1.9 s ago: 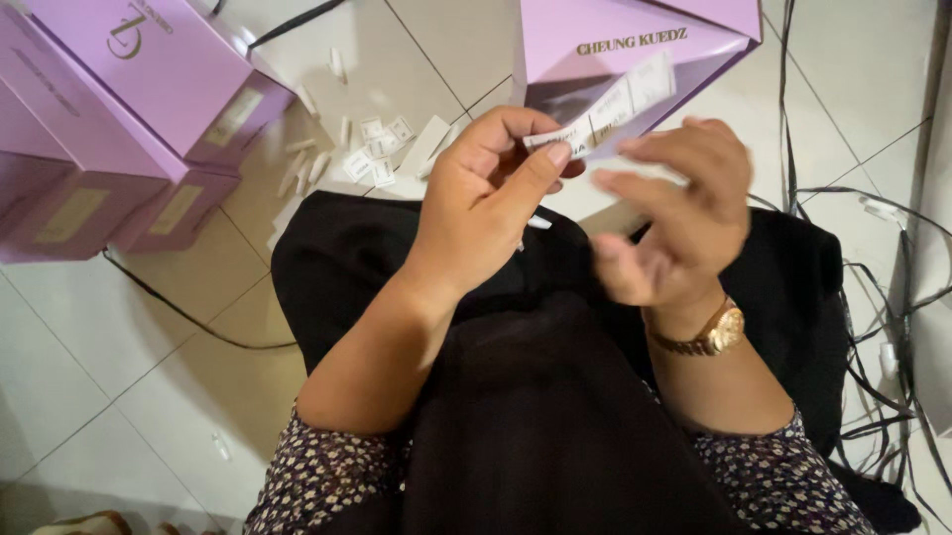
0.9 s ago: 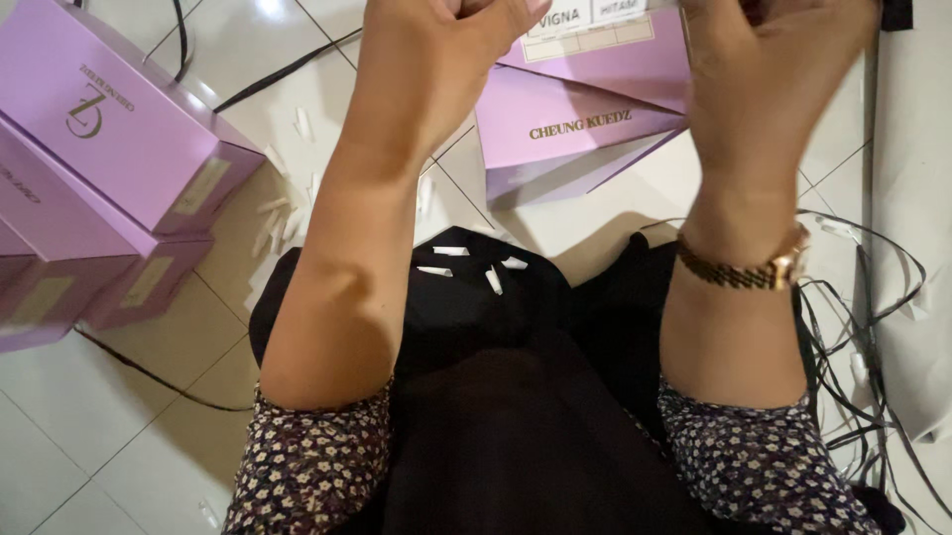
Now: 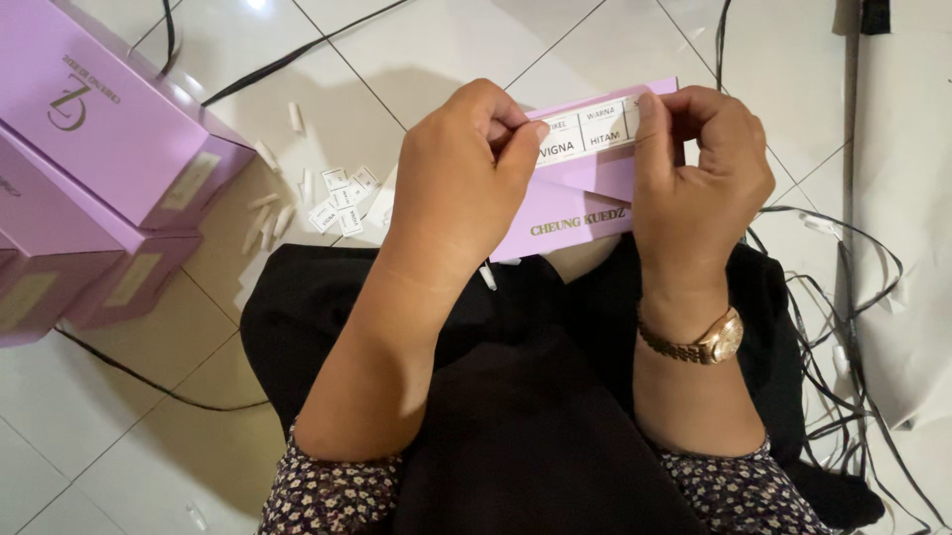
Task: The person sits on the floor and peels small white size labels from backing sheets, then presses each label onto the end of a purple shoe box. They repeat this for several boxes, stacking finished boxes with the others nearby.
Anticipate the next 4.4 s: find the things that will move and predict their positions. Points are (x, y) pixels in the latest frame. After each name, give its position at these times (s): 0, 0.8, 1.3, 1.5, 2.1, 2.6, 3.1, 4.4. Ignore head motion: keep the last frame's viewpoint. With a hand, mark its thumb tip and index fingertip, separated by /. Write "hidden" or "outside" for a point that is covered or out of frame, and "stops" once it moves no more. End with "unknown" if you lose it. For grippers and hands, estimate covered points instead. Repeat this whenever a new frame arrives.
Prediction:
left hand: (539, 123)/(522, 129) (536, 137)/(517, 145) (542, 130)/(521, 137) (542, 128)/(520, 136) (540, 126)/(519, 136) (546, 123)/(527, 129) (543, 135)/(519, 134) (550, 134)/(509, 114)
right hand: (651, 103)/(662, 113) (655, 109)/(671, 128) (654, 104)/(668, 124) (657, 104)/(671, 123) (693, 92)/(669, 111) (657, 106)/(671, 108) (634, 116)/(666, 118) (663, 101)/(668, 114)

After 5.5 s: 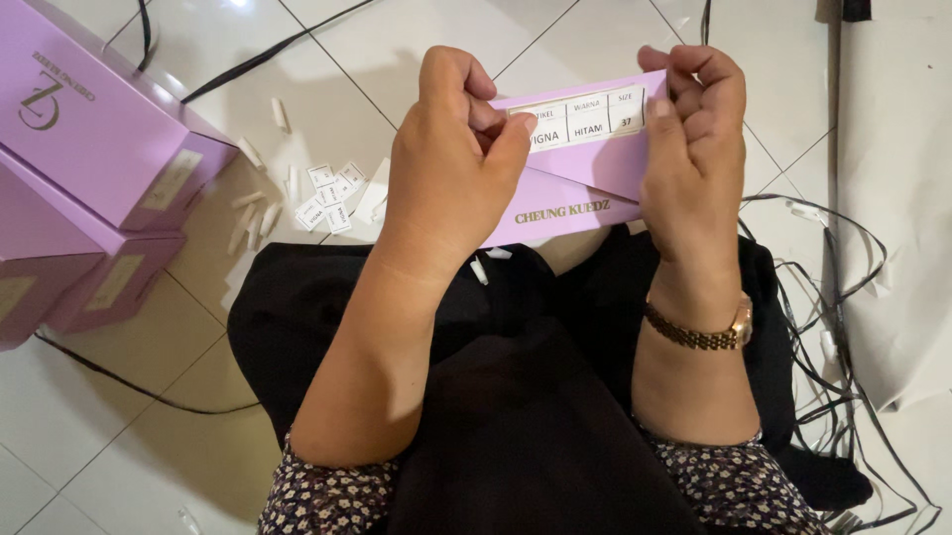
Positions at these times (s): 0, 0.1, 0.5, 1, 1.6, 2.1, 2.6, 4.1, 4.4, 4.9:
white size label: (577, 120) (578, 120) (576, 117) (572, 116) (576, 106) (574, 110) (559, 128) (348, 94) outside hidden
purple shoe box: (574, 169) (573, 168) (573, 167) (563, 165) (562, 152) (554, 166) (531, 181) (239, 30) outside outside
left hand: (526, 116)/(482, 91) (527, 117)/(484, 93) (527, 119)/(480, 86) (482, 119)/(403, 66) (543, 224)/(442, 71) (525, 243)/(451, 83) (520, 241)/(451, 101) (489, 178)/(486, 139) (496, 200)/(478, 179) (520, 198)/(501, 184)
right hand: (650, 95)/(677, 51) (622, 88)/(673, 49) (650, 75)/(667, 45) (589, 90)/(660, 43) (431, 253)/(491, 86) (451, 329)/(451, 164) (546, 244)/(532, 114) (353, 149)/(309, 114) outside outside

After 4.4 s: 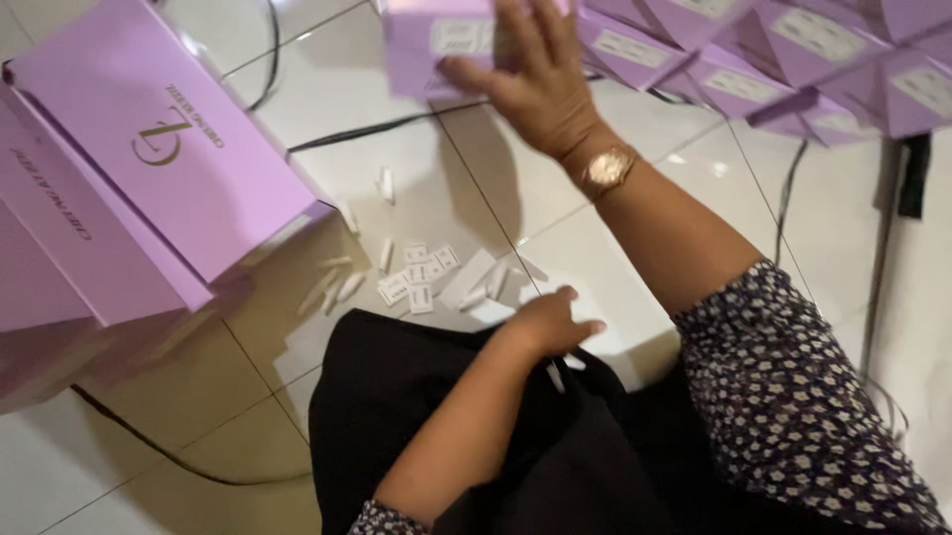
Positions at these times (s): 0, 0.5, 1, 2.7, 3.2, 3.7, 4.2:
purple shoe box: (469, 42) (561, 19) (553, 62) stops
purple shoe box: (171, 141) (171, 141) (171, 141) (196, 280) (376, 162) (523, 181) (555, 213)
pile of white labels: (416, 276) (416, 276) (416, 276) (416, 276) (537, 290) (574, 307) (587, 323)
left hand: (598, 331)/(570, 295) (622, 334)/(590, 304) (601, 298)/(578, 274) (245, 214)/(208, 240) (420, 198)/(298, 193) (537, 273)/(454, 233) (568, 303)/(489, 254)
right hand: (488, 82)/(463, 70) (528, 51)/outside (279, 192)/(315, 125) (616, 271)/(617, 249) (489, 299)/(485, 262) (578, 334)/(563, 300) (612, 326)/(619, 305)

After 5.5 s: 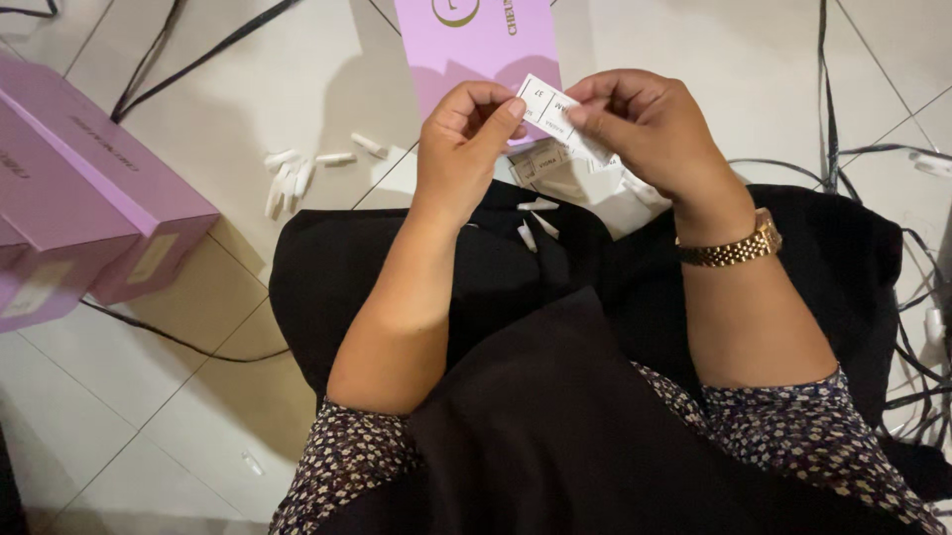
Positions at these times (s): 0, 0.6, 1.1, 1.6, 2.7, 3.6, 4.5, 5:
white size label: (559, 114) (595, 91) (593, 90) (584, 86) (538, 120) (686, 76) (668, 125) (721, 67)
label backing paper: hidden hidden hidden hidden (526, 133) (606, 146) (612, 161) hidden
pile of white labels: (573, 163) (573, 163) (573, 163) (573, 163) (573, 163) (573, 163) (573, 163) (655, 175)
left hand: (517, 105)/(516, 101) (532, 132)/(534, 119) (528, 133)/(531, 131) (527, 138)/(535, 136) (528, 136)/(530, 139) (574, 183)/(571, 181) (638, 185)/(593, 95) (627, 219)/(637, 178)
right hand: (576, 114)/(569, 105) (593, 87)/(596, 78) (589, 85)/(586, 78) (578, 86)/(577, 77) (541, 145)/(545, 119) (744, 48)/(729, 60) (720, 91)/(711, 109) (790, 47)/(779, 62)

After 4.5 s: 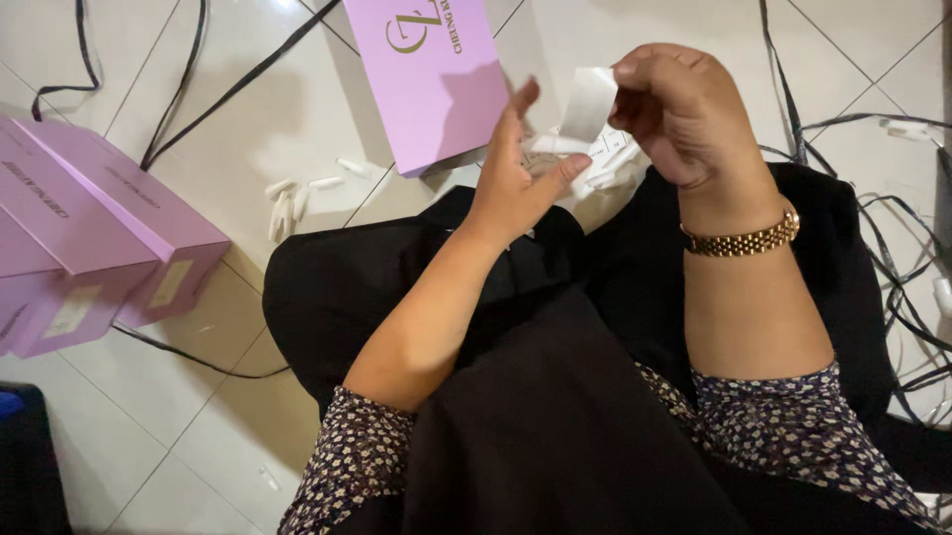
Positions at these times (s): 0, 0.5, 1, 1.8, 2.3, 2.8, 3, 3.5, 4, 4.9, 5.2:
purple shoe box: (427, 77) (427, 77) (427, 77) (439, 93) (418, 115) (376, 159) (369, 150) (415, 148) (369, 55) (389, 83) (406, 140)
white size label: (589, 101) (630, 43) (523, 106) (426, 92) (336, 74) (264, 115) (242, 86) (345, 72) (388, 59) outside (384, 57)
pile of white labels: (602, 153) (589, 152) (480, 176) stops
left hand: (582, 164)/(531, 88) (587, 203)/(591, 162) (499, 123)/(518, 121) (380, 123)/(388, 110) (299, 173)/(334, 125) (210, 189)/(251, 141) (204, 195)/(236, 141) (291, 138)/(304, 126) (330, 123)/(336, 124) (276, 29)/outside (327, 104)/(322, 106)
right hand: (630, 64)/(624, 80) (686, 15)/(681, 30) (550, 105)/(547, 96) (521, 138)/(525, 89) (489, 99)/(514, 43) (420, 92)/(423, 63) (432, 71)/(443, 47) (482, 58)/(464, 22) (445, 7)/(459, 9) outside (449, 5)/(464, 16)

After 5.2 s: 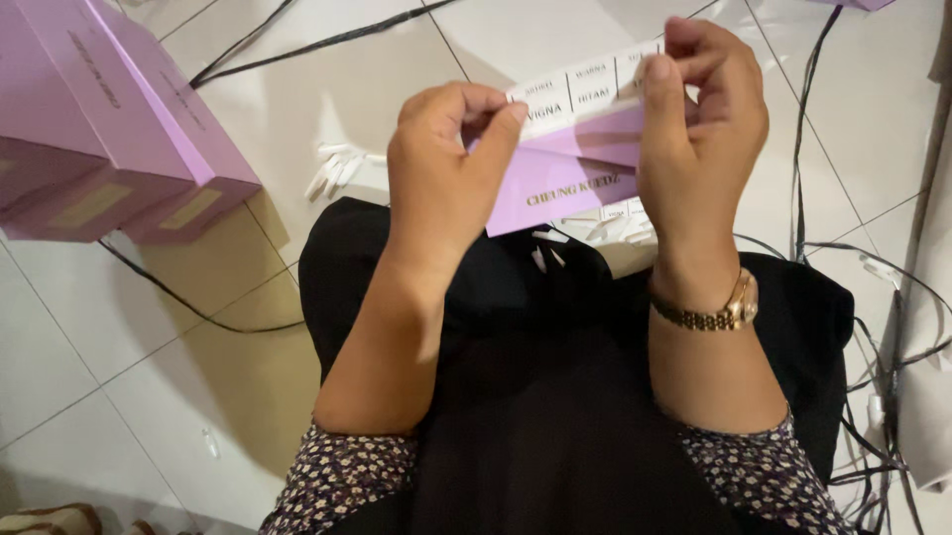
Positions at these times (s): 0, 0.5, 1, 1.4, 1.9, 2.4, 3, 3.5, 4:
purple shoe box: (568, 160) (588, 220) (587, 222) (586, 214) (587, 206) (588, 206) (595, 213) (584, 215) (585, 202)
white size label: (583, 89) (600, 185) (598, 195) (600, 195) (601, 189) (604, 187) (603, 190) (597, 185) (593, 170)
left hand: (518, 109)/(504, 107) (542, 209)/(534, 180) (541, 227)/(534, 212) (544, 228)/(536, 222) (549, 226)/(542, 222) (555, 225)/(545, 219) (552, 224)/(542, 211) (560, 218)/(482, 165) (553, 196)/(525, 155)
right hand: (659, 71)/(661, 82) (659, 156)/(670, 180) (663, 166)/(660, 186) (659, 159)/(669, 184) (654, 155)/(668, 173) (655, 152)/(670, 181) (653, 155)/(760, 106) (612, 156)/(675, 118) (624, 164)/(673, 105)

